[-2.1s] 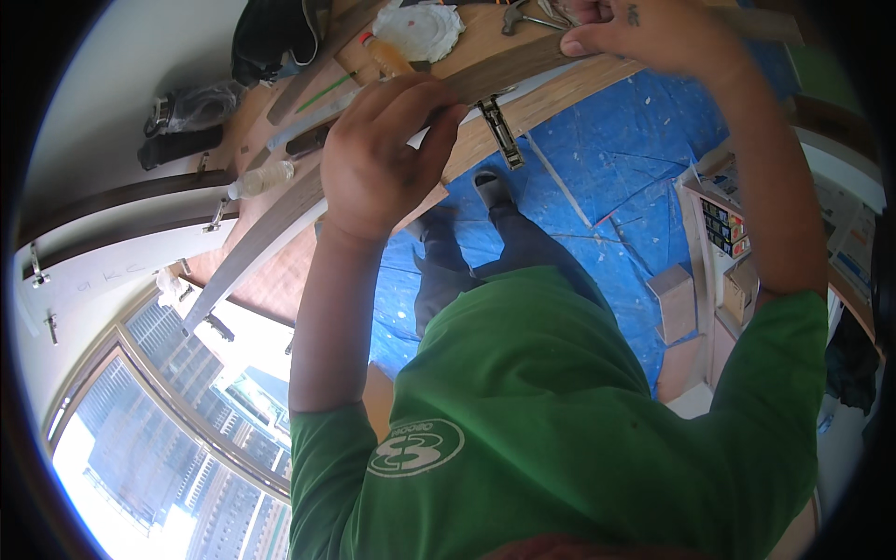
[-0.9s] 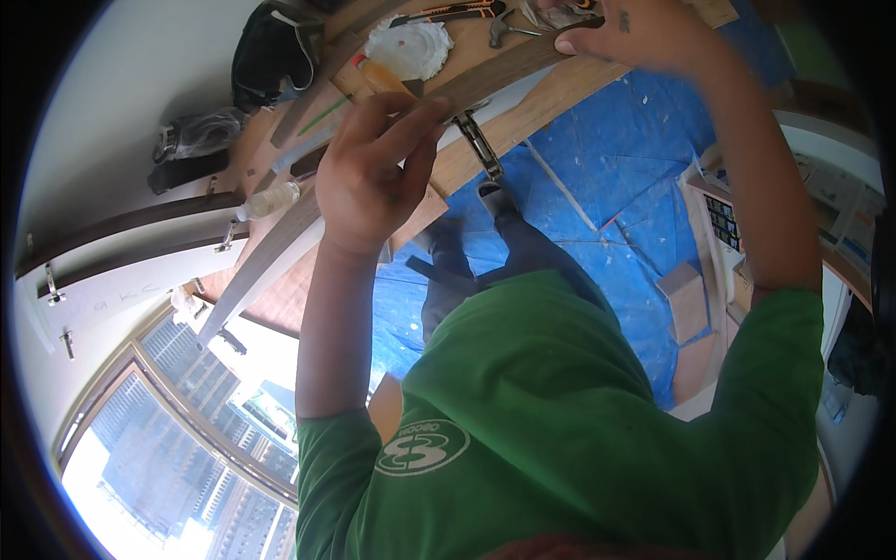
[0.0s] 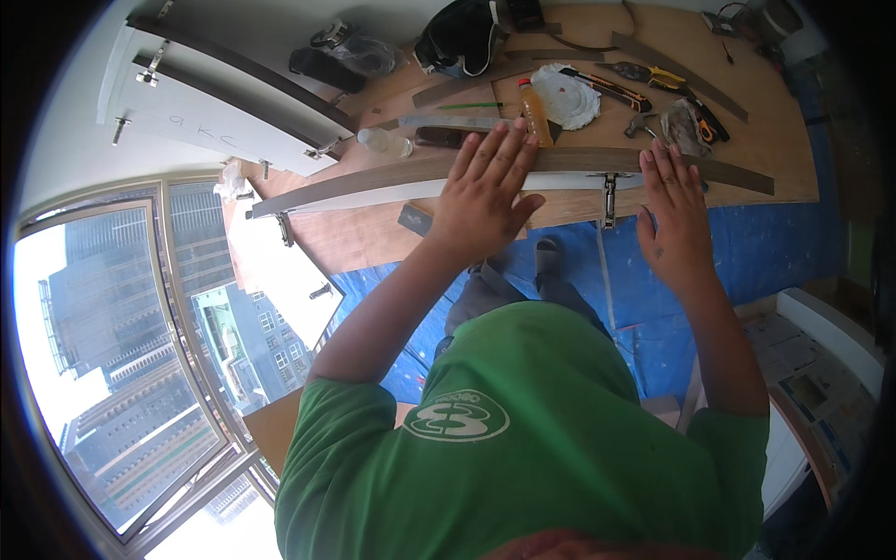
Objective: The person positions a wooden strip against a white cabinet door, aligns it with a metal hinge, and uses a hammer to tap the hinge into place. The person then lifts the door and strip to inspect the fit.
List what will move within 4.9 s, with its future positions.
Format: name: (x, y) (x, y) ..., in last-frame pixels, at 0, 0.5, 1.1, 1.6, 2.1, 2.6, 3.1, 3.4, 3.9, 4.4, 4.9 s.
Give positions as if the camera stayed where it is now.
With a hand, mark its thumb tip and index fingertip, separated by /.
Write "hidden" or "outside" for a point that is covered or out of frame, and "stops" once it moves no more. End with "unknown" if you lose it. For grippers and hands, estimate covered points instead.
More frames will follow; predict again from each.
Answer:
long wood-grain edging strip: (546, 160) (451, 164) (385, 181) (346, 199) (362, 198) (427, 189) (490, 198) (492, 215) (476, 205) (413, 191) (364, 202)
white cabinet door with hinges: (546, 182) (453, 191) (386, 199) (346, 207) (363, 203) (425, 194) (452, 184) (441, 193) (437, 190) (408, 195) (362, 206)
claw hammer with teal grip: (655, 136) (655, 136) (655, 136) (655, 136) (655, 136) (655, 136) (655, 136) (659, 147) (669, 175) (665, 291) (310, 226)
left hand: (537, 197)/(528, 137) (368, 201)/(351, 161) (341, 208)/(326, 193) (296, 223)/(287, 208) (340, 204)/(334, 174) (334, 208)/(326, 180) (388, 217)/(375, 184) (380, 221)/(375, 194) (387, 223)/(377, 192) (345, 217)/(344, 185) (341, 223)/(326, 206)
right hand: (648, 206)/(644, 152) (583, 192)/(572, 139) (497, 182)/(492, 157) (389, 196)/(394, 176) (361, 180)/(386, 182) (462, 211)/(487, 232) (683, 179)/(690, 171) (678, 187)/(691, 176) (660, 221)/(660, 224) (694, 299)/(679, 289) (382, 244)/(400, 262)

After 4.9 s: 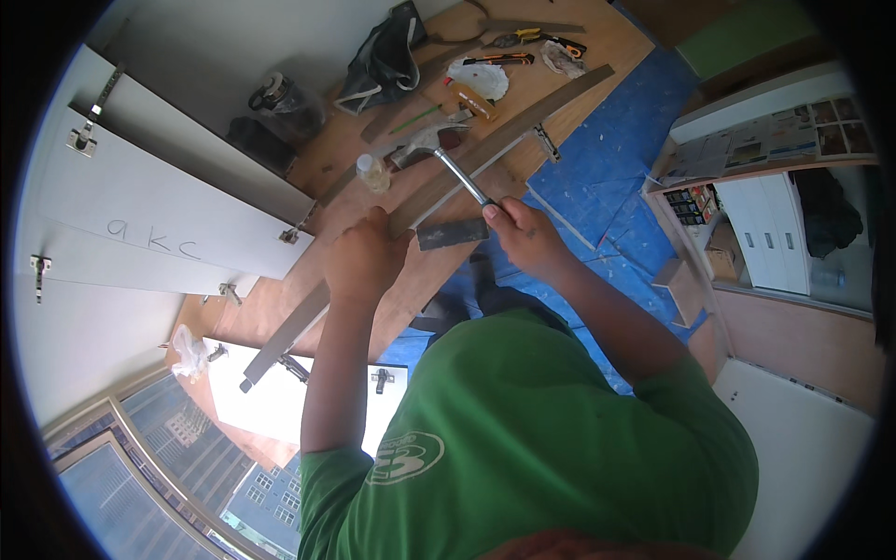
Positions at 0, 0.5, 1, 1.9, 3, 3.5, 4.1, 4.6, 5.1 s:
long wood-grain edging strip: (427, 196) (435, 200) (437, 192) (437, 185) (433, 201) (436, 201) (438, 193) (441, 180) (441, 180)
white cabinet door with hinges: (427, 202) (436, 205) (437, 197) (442, 196) (434, 208) (437, 206) (439, 200) (446, 192) (446, 192)
claw hammer with teal grip: (462, 175) (503, 118) (547, 89) (576, 84) (439, 184) (542, 93) (612, 65) (611, 101) (612, 107)
right hand: (489, 204)/(501, 223) (533, 147)/(544, 163) (566, 114)/(575, 134) (588, 95)/(590, 120) (484, 193)/(509, 212) (569, 109)/(582, 138) (623, 88)/(623, 109) (623, 125)/(626, 139) (625, 131)/(628, 145)

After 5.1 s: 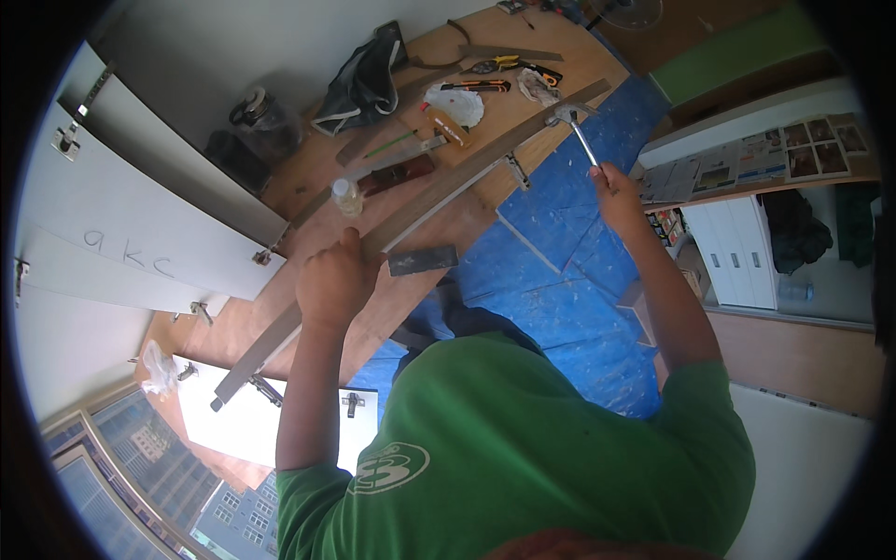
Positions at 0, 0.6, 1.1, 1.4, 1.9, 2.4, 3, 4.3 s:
long wood-grain edging strip: (414, 210) (410, 209) (410, 210) (414, 211) (413, 212) (410, 215) (393, 231) (378, 242)
white cabinet door with hinges: (419, 223) (414, 221) (414, 223) (417, 222) (416, 223) (413, 225) (397, 243) (384, 253)
claw hammer with teal grip: (585, 144) (581, 138) (590, 116) (581, 123) (584, 124) (587, 137) (546, 132) (534, 133)
left hand: (378, 260)/(351, 248) (377, 260)/(348, 249) (377, 261)/(351, 247) (378, 262)/(353, 250) (378, 261)/(353, 251) (380, 262)/(356, 246) (339, 300)/(314, 278) (337, 299)/(307, 302)
right hand: (594, 164)/(597, 176) (586, 166)/(591, 177) (594, 137)/(593, 149) (589, 140)/(592, 146) (595, 137)/(598, 142) (595, 149)/(597, 159) (550, 148)/(548, 164) (538, 148)/(538, 158)

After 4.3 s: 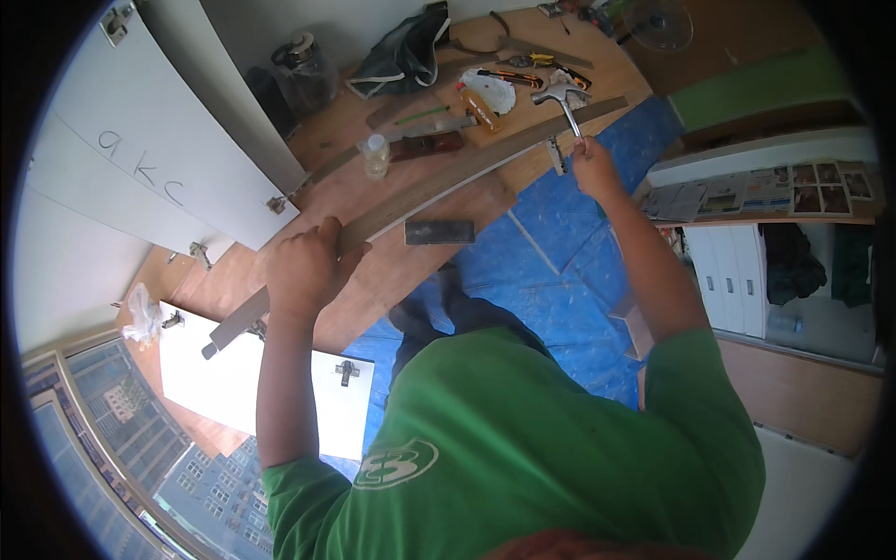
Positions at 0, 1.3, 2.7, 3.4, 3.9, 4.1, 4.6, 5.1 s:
long wood-grain edging strip: (417, 195) (412, 191) (318, 228) (320, 236) (324, 236) (327, 240) (313, 257) (313, 259)
white cabinet door with hinges: (421, 207) (416, 210) (337, 259) (329, 262) (339, 259) (340, 263) (327, 279) (328, 282)
claw hammer with teal grip: (574, 125) (478, 164) (487, 154) (418, 193) (264, 283) (246, 300) (233, 313) (228, 313)
left hand: (363, 246)/(330, 245) (361, 243)/(328, 242) (261, 305)/(235, 291) (258, 310)/(250, 294) (267, 300)/(259, 290) (271, 305)/(260, 284) (268, 312)/(257, 294) (269, 310)/(257, 291)
right hand: (576, 139)/(573, 149) (492, 186)/(497, 203) (494, 165)/(497, 193) (424, 205)/(433, 237) (272, 301)/(299, 317) (256, 315)/(282, 336) (240, 329)/(267, 344) (238, 326)/(265, 345)

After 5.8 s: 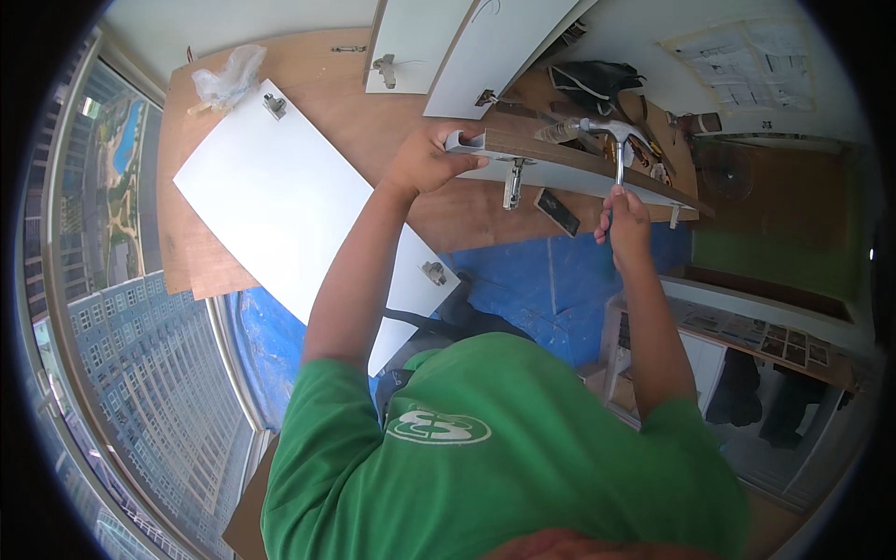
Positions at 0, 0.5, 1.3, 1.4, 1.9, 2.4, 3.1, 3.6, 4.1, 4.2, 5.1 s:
white cabinet door with hinges: (574, 179) (551, 178) (551, 179) (553, 179) (551, 176) (549, 176) (551, 176) (576, 179) (583, 181) (580, 180) (564, 175)
claw hammer with teal grip: (620, 168) (554, 168) (561, 157) (567, 156) (559, 154) (554, 161) (558, 157) (549, 168) (562, 167) (550, 176) (485, 140)
right hand: (614, 185)/(602, 203) (567, 193)/(565, 210) (563, 187)/(569, 205) (565, 188)/(570, 206) (566, 183)/(570, 201) (565, 187)/(573, 205) (567, 187)/(575, 208) (562, 194)/(571, 210) (561, 201)/(566, 213) (558, 203)/(563, 214) (498, 175)/(500, 190)

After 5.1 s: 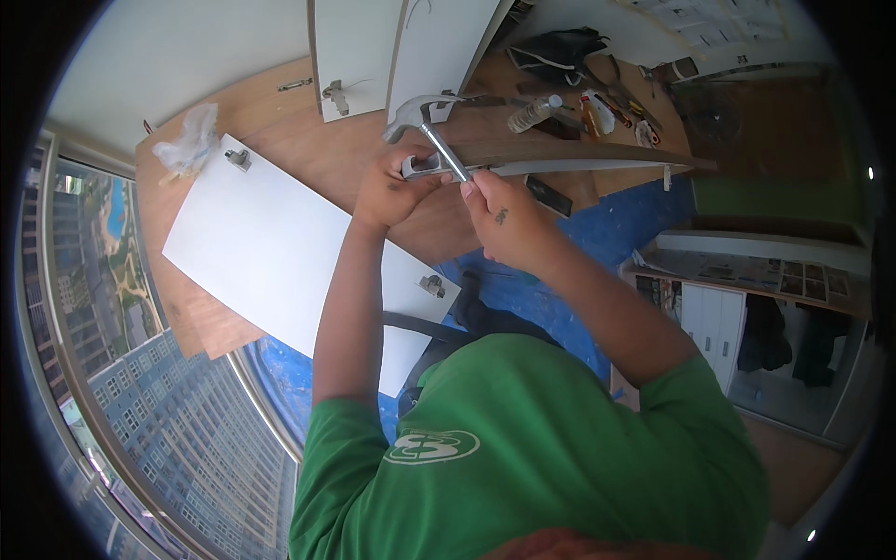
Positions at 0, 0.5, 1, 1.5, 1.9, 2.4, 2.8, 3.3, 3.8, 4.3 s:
long wood-grain edging strip: (539, 151) (544, 166) (527, 166) (534, 167) (538, 162) (542, 155) (548, 158) (545, 158) (536, 167) (538, 170)
claw hammer with teal grip: (447, 153) (477, 161) (537, 163) (615, 163) (649, 162) (664, 159) (676, 162) (641, 151) (569, 157) (478, 173)
left hand: (446, 182)/(436, 163) (452, 193)/(439, 171) (449, 197)/(437, 175) (442, 198)/(433, 178) (433, 193)/(430, 172) (423, 184)/(415, 165) (425, 186)/(413, 164) (435, 191)/(421, 170) (451, 202)/(438, 180) (458, 206)/(441, 184)
right hand: (467, 187)/(474, 200) (488, 194)/(498, 211) (540, 195)/(546, 210) (615, 190)/(611, 197) (646, 183)/(642, 184) (662, 172)/(657, 183) (675, 170)/(671, 188) (642, 169)/(644, 191) (571, 185)/(580, 214) (489, 208)/(504, 231)

